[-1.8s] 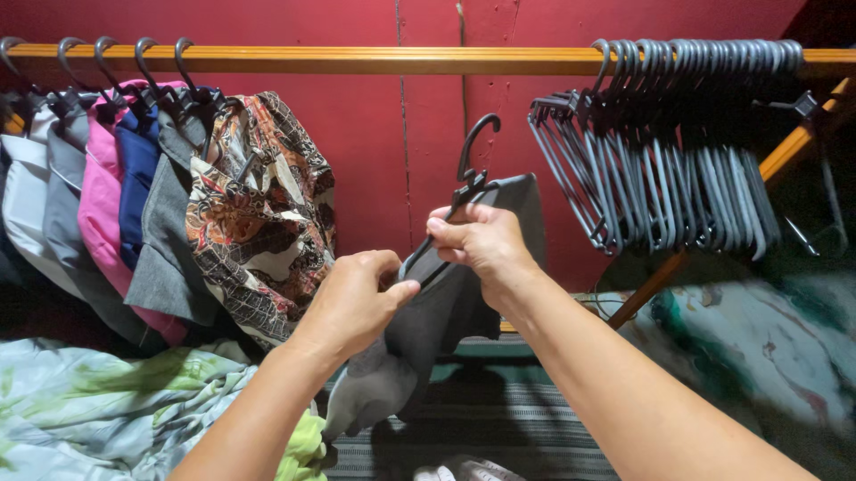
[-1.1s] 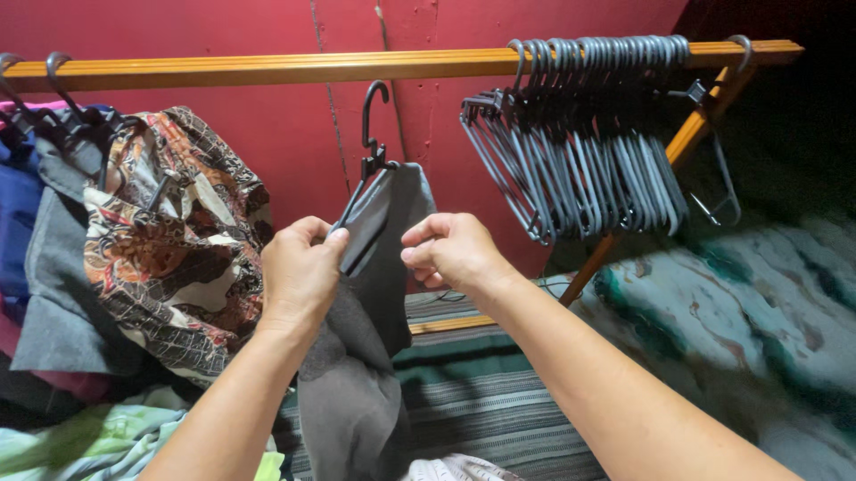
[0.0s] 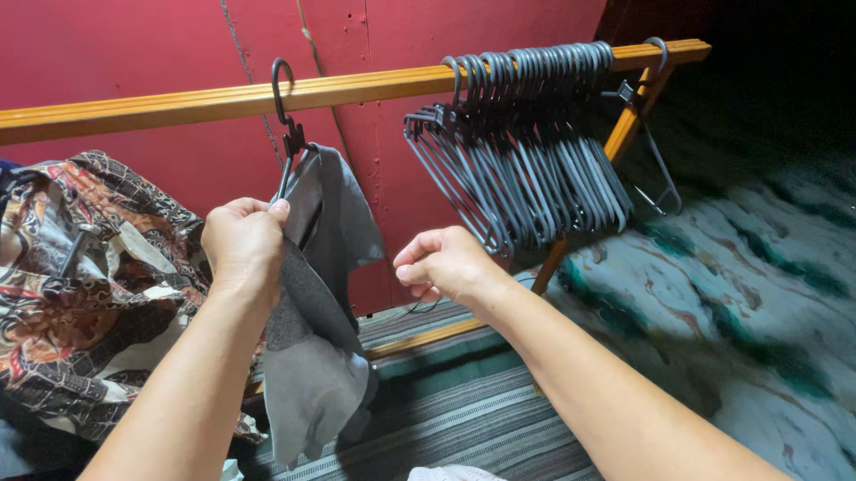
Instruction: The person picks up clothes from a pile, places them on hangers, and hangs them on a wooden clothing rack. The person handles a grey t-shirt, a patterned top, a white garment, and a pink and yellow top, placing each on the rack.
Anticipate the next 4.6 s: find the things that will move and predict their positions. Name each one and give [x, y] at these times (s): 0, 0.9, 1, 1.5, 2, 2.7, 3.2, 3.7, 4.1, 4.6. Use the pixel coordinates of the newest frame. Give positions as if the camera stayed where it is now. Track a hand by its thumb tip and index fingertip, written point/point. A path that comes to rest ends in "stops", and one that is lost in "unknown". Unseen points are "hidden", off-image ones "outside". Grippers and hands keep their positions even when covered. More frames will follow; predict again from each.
grey t-shirt: [316, 297] [361, 293] [362, 298] [340, 315] [320, 300] [185, 317] [144, 332] [147, 331] [156, 320] [137, 296]
dark grey plastic hanger: [293, 147] [328, 163] [330, 168] [308, 157] [263, 159] [77, 187] [27, 194] [15, 199] [24, 193] [6, 209]
left hand: [284, 201]/[282, 219] [332, 263]/[315, 265] [332, 260]/[312, 254] [314, 243]/[286, 231] [282, 228]/[269, 237] [92, 285]/[73, 280] [36, 304]/[10, 297] [49, 310]/[6, 304] [92, 374]/[55, 359] [291, 427]/[286, 420]
right hand: [401, 273]/[398, 269] [393, 308]/[391, 306] [391, 323]/[388, 319] [415, 199]/[418, 137] [370, 171]/[361, 76] [385, 166]/[359, 74] [387, 164]/[360, 73] [388, 166]/[363, 68] [388, 219]/[385, 133] [395, 337]/[376, 341]

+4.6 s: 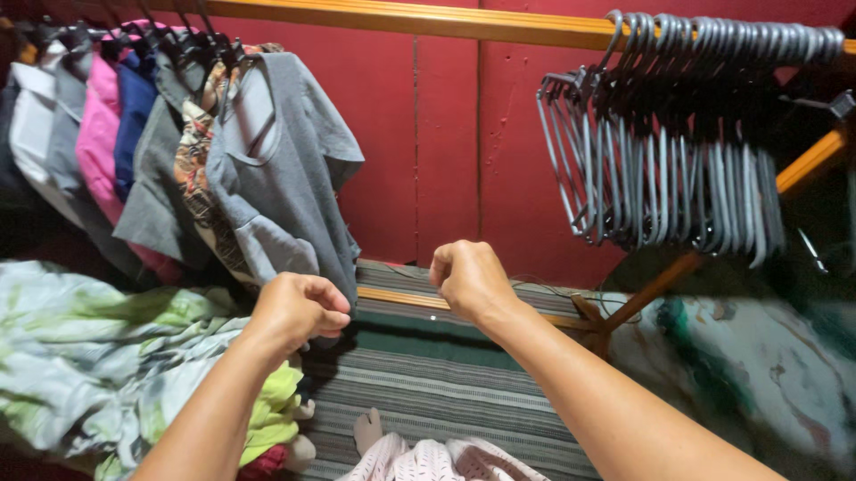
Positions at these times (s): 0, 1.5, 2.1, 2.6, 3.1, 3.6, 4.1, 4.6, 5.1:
white and green patterned top: [114, 354] [121, 377] outside [129, 364] [203, 338] [341, 346] [426, 355] [468, 385] [519, 393]
left hand: [343, 318]/[342, 311] [117, 375]/[102, 379] [215, 340]/[214, 336] [117, 363]/[96, 327] [227, 282]/[224, 273] [419, 227]/[429, 230] [533, 244]/[538, 246] [562, 283]/[567, 282] [537, 305]/[534, 306]
right hand: [454, 286]/[437, 281] [247, 372]/[251, 362] [210, 296]/[216, 306] [322, 231]/[299, 244] [501, 210]/[483, 215] [576, 246]/[617, 225] [568, 262]/[562, 256] [560, 260]/[558, 266] [542, 295]/[543, 295]

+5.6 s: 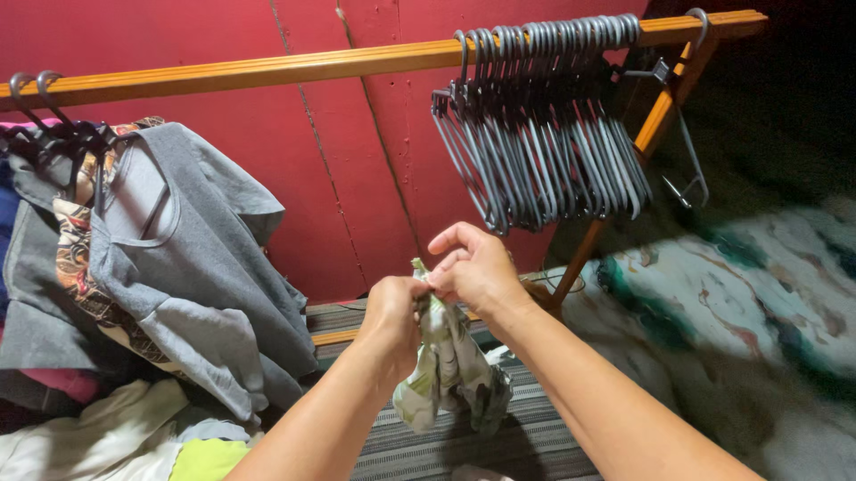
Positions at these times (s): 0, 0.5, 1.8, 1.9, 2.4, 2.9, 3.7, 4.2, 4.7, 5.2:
white and green patterned top: [448, 361] [389, 367] [373, 331] [371, 343] [358, 333] [355, 330] [364, 300] [317, 314] [314, 299] [286, 305]
left hand: [425, 276]/[434, 285] [393, 248]/[389, 263] [373, 222]/[379, 234] [373, 225]/[376, 233] [339, 187]/[346, 197] [378, 205]/[389, 212] [352, 268]/[354, 264] [311, 229]/[308, 225] [296, 218]/[301, 212] [297, 191]/[293, 188]
right hand: [436, 277]/[435, 252] [405, 278]/[417, 253] [394, 258]/[407, 233] [399, 264]/[411, 237] [443, 289]/[453, 266] [396, 258]/[391, 249] [370, 165]/[357, 182] [406, 222]/[405, 227] [436, 226]/[433, 218] [491, 192]/[489, 162]

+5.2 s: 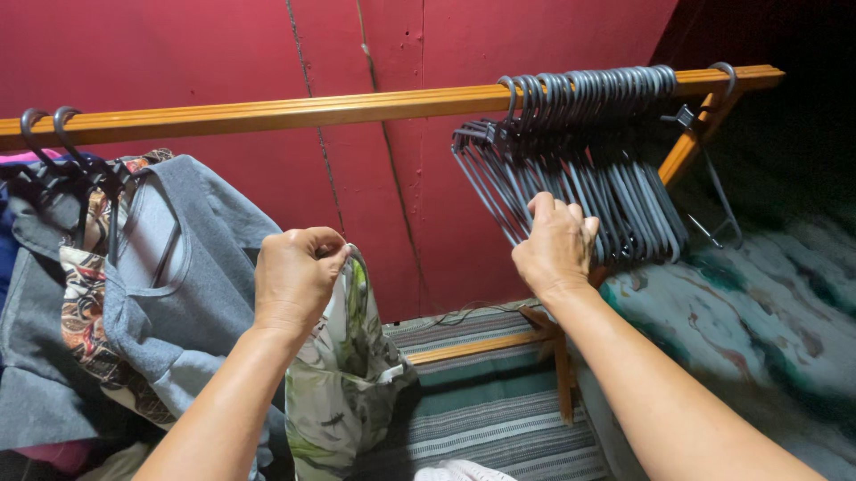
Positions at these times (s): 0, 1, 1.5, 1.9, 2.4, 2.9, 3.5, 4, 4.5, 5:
white and green patterned top: [341, 367] [334, 383] [333, 367] [329, 368] [343, 368] [381, 371] [389, 356] [374, 345] [369, 363] [366, 370]
dark grey plastic hanger: [498, 174] [411, 256] [421, 256] [424, 253] [410, 258] [436, 299] [415, 305] [394, 282] [409, 263] [413, 264]
left hand: [349, 245]/[342, 241] [290, 245]/[282, 245] [306, 235]/[297, 234] [318, 243]/[312, 237] [340, 235]/[334, 231] [397, 235]/[399, 234] [363, 343]/[369, 317] [276, 317]/[285, 309] [286, 329]/[292, 311] [284, 335]/[303, 324]
right hand: [533, 239]/[532, 209] [477, 266]/[477, 275] [501, 267]/[486, 273] [500, 259]/[489, 265] [490, 270]/[473, 280] [473, 342]/[443, 306] [400, 350]/[410, 317] [363, 308]/[383, 293] [368, 272]/[381, 272] [377, 266]/[388, 265]

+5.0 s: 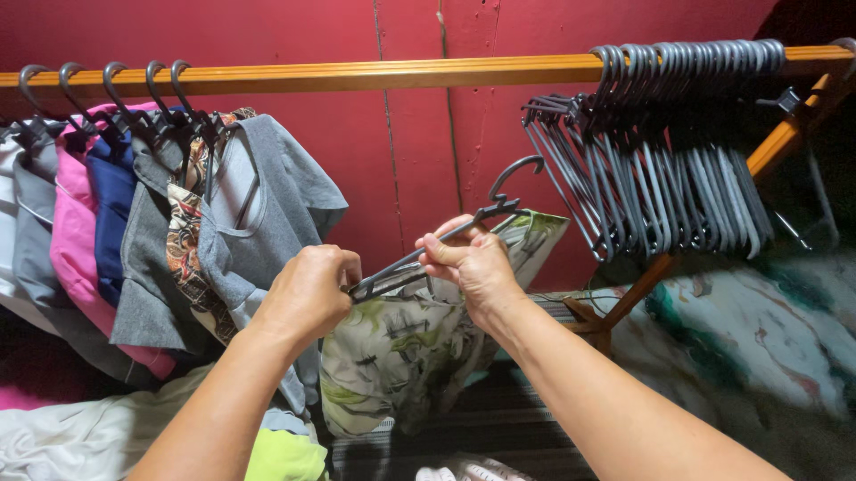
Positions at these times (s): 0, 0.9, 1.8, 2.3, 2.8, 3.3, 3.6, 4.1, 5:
white and green patterned top: [408, 334] [417, 332] [414, 290] [410, 239] [449, 169] [437, 169] [450, 157] [427, 161] [424, 163]
dark grey plastic hanger: [461, 238] [471, 236] [454, 169] [426, 75] outside hidden hidden hidden hidden
left hand: [335, 293]/[353, 284] [393, 253]/[395, 240] [360, 195]/[361, 184] [326, 94]/[324, 88] outside [366, 59]/[358, 52] [393, 41]/[394, 38] [477, 177]/[476, 165] [501, 182]/[509, 164]
right hand: [427, 236]/[437, 237] [427, 238]/[431, 242] [516, 205]/[522, 188] [563, 170]/[560, 161] [576, 76]/outside [554, 55]/[563, 34] [558, 82]/[570, 49] [502, 186]/[501, 178] [505, 184]/[500, 186]

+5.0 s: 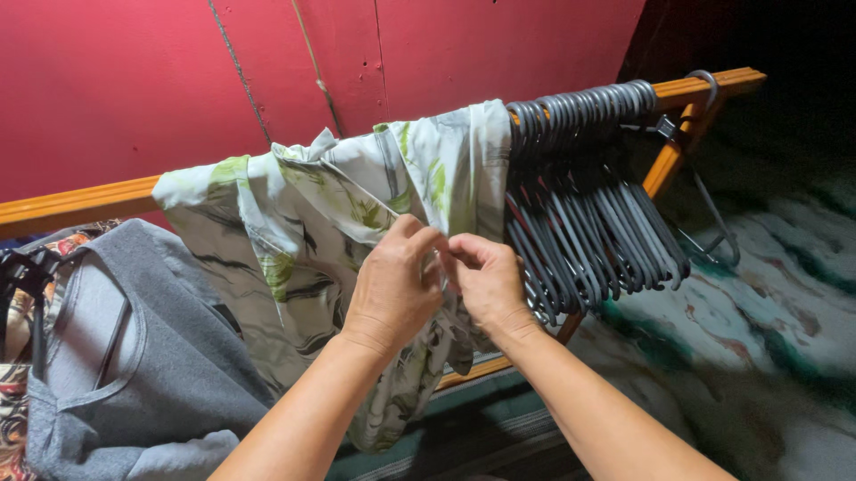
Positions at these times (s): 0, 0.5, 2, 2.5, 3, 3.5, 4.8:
white and green patterned top: [348, 254] [348, 264] [371, 251] [356, 250] [347, 300] [350, 359] [442, 392]
dark grey plastic hanger: hidden hidden [350, 136] [340, 120] [362, 178] [365, 230] [415, 294]
left hand: [436, 265]/[441, 247] [431, 246]/[436, 238] [362, 141]/[343, 115] [258, 144]/[245, 152] [252, 186]/[237, 182] [255, 294]/[234, 256] [369, 316]/[366, 299]
right hand: [439, 254]/[434, 256] [440, 262]/[436, 262] [446, 277]/[460, 274] [444, 285]/[450, 282] [471, 199]/[490, 160] [462, 258]/[459, 258] [567, 339]/[539, 323]

